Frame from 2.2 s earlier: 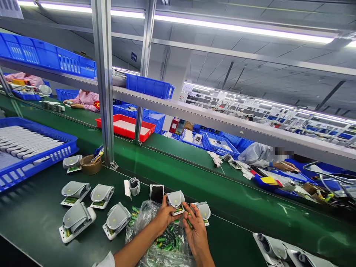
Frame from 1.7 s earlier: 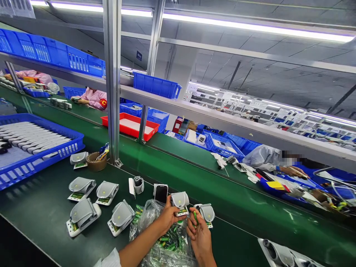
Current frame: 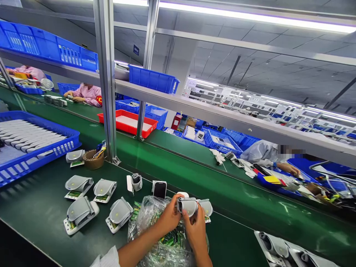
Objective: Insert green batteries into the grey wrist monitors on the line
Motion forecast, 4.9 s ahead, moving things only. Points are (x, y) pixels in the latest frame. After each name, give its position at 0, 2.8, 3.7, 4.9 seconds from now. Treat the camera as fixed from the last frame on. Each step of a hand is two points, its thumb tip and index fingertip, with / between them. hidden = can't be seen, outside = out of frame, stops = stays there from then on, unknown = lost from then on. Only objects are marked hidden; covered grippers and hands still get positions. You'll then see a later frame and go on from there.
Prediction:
grey wrist monitor: (187, 207) (132, 261) (126, 263) (125, 252)
left hand: (188, 213)/(183, 197) (123, 265)/(138, 242) outside/(138, 239) (122, 264)/(133, 236)
right hand: (188, 208)/(193, 202) (157, 253)/(157, 253) outside outside/(127, 265)

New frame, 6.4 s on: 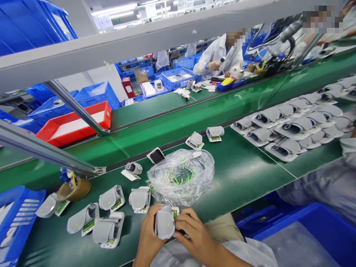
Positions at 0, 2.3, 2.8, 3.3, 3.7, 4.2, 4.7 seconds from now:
grey wrist monitor: (166, 222) hidden hidden (224, 148) stops
grey wrist monitor: hidden hidden hidden (179, 167) (170, 179) (173, 183) (173, 183)
green battery: hidden hidden hidden hidden (184, 176) (181, 185) hidden
left hand: (168, 226)/(162, 208) (248, 140)/(248, 137) unknown

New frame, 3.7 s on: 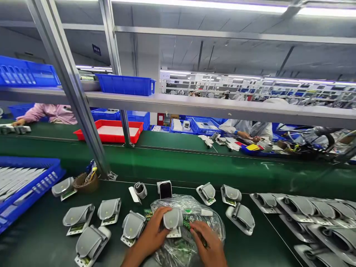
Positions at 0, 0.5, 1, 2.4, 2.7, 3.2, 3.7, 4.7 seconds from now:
grey wrist monitor: (173, 220) (175, 226) (175, 226) (176, 217) (177, 219) (176, 222) (176, 217) (174, 213)
green battery: (188, 225) (182, 234) hidden hidden hidden hidden hidden hidden
green battery: hidden hidden hidden (189, 224) (193, 240) hidden hidden hidden
left hand: (169, 228)/(172, 211) (166, 235)/(175, 211) (165, 229)/(176, 213) (171, 225)/(172, 206) (172, 228)/(173, 207) (170, 233)/(177, 214) (168, 224)/(171, 207) (169, 221)/(168, 205)
right hand: (194, 231)/(190, 228) (181, 237)/(180, 239) (177, 240)/(176, 244) (191, 226)/(189, 225) (184, 231)/(184, 231) (180, 236)/(179, 238) (190, 223)/(187, 220) (194, 216)/(193, 214)

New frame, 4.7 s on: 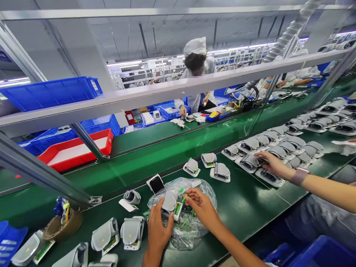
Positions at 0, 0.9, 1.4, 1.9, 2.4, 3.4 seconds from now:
green battery: (183, 200) (183, 208) hidden hidden hidden hidden
right hand: (186, 195)/(186, 194) (181, 210)/(180, 207) (180, 209)/(177, 206) (182, 213)/(176, 208) (178, 214)/(174, 214) (178, 204)/(175, 196)

